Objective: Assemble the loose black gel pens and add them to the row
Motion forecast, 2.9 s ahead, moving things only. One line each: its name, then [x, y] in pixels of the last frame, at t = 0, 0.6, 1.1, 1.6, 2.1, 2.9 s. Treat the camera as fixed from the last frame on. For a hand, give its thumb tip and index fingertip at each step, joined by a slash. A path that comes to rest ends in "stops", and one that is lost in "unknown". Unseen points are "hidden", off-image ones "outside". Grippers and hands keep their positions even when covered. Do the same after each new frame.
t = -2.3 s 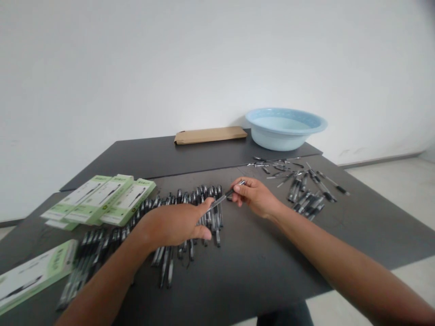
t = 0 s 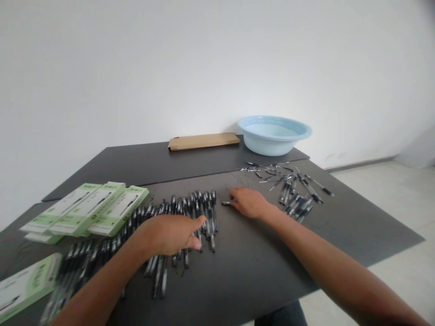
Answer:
black gel pen: [232, 204] [230, 203] [230, 199] [245, 191] [244, 197] [259, 185]
clear pen cap with black clip: [226, 203] [226, 202] [226, 198] [242, 175] [241, 182] [255, 169]
left hand: [197, 242]/[203, 217] [198, 245]/[204, 222] [198, 246]/[204, 225] [197, 248]/[205, 232] [197, 248]/[204, 235] [196, 248]/[202, 236]
right hand: [233, 202]/[233, 200] [230, 204]/[230, 202] [231, 200]/[231, 199] [243, 181]/[241, 182] [242, 181]/[236, 187] [254, 170]/[251, 174]

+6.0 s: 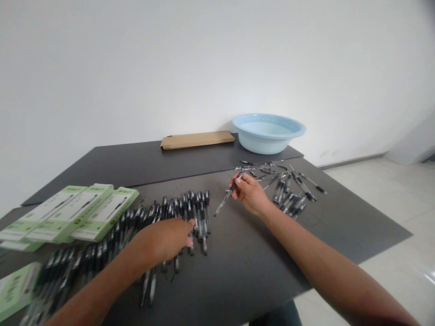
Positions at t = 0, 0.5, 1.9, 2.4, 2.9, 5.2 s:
black gel pen: [228, 195] [211, 216] [203, 219] [201, 220] [200, 220] [181, 213]
clear pen cap with black clip: [238, 179] [222, 208] [228, 214] [227, 219] [228, 214] hidden
right hand: [236, 179]/[235, 180] [219, 214]/[216, 210] [212, 213]/[220, 227] [213, 223]/[212, 218] [214, 219]/[216, 216] [234, 191]/[231, 191]

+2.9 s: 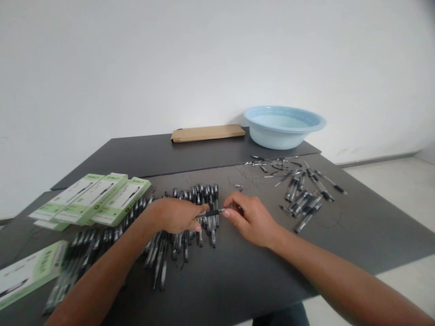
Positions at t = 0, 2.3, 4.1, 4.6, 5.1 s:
black gel pen: [209, 214] [190, 205] [203, 213] stops
thin pen ink refill: hidden [229, 191] [217, 209] [217, 211] hidden
clear pen cap with black clip: [239, 209] hidden [244, 197] [242, 199] [238, 205]
left hand: [198, 228]/[207, 213] [188, 220]/[194, 202] [191, 228]/[200, 210] [191, 229]/[200, 212] unknown
right hand: [224, 214]/[226, 210] [245, 186]/[242, 186] [232, 203]/[231, 203] [229, 207]/[229, 206] [226, 212]/[224, 209]

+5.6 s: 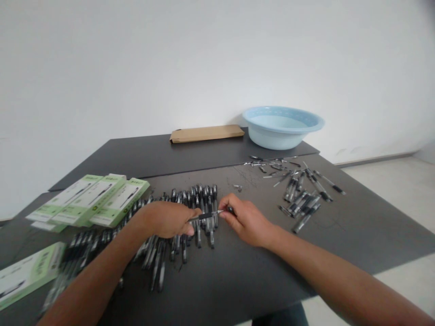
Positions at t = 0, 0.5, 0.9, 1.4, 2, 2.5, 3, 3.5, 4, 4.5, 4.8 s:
right hand: [222, 216]/[221, 212] [221, 218]/[219, 214] [220, 216]/[218, 214] [221, 219]/[219, 215] [219, 223]/[217, 211] [221, 221]/[220, 215] [221, 221]/[220, 218] [221, 222]/[220, 218] [221, 224]/[220, 219] stops

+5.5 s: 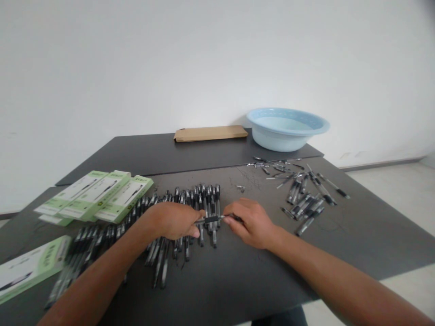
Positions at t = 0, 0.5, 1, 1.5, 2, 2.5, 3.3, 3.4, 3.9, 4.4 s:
clear pen cap with black clip: [236, 217] [235, 220] [235, 222] [235, 223] [235, 223] [235, 221] [237, 204] [236, 205] [235, 209] [233, 212]
right hand: [225, 222]/[225, 220] [224, 225]/[224, 221] [223, 226]/[223, 223] [224, 226]/[223, 222] [224, 226]/[223, 222] [225, 228]/[226, 223] [233, 210]/[228, 201] [232, 211]/[230, 204] [232, 216]/[231, 210] [230, 218]/[229, 213]

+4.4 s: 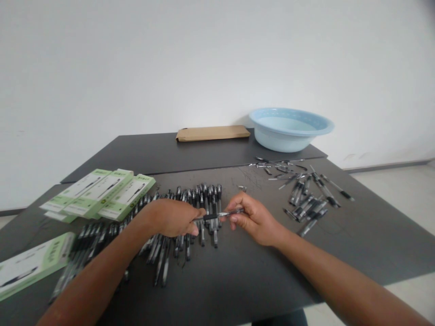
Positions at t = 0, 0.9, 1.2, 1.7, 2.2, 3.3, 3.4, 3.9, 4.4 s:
clear pen cap with black clip: [235, 212] [230, 212] [229, 213] [229, 219] [228, 221] [225, 209] [224, 207] [224, 203] [222, 200]
right hand: [232, 218]/[231, 213] [224, 219]/[225, 219] [225, 219]/[222, 219] [227, 225]/[222, 222] [226, 227]/[222, 224] [226, 212]/[222, 209] [228, 208]/[223, 204] [228, 206]/[222, 201] [225, 204]/[219, 198]

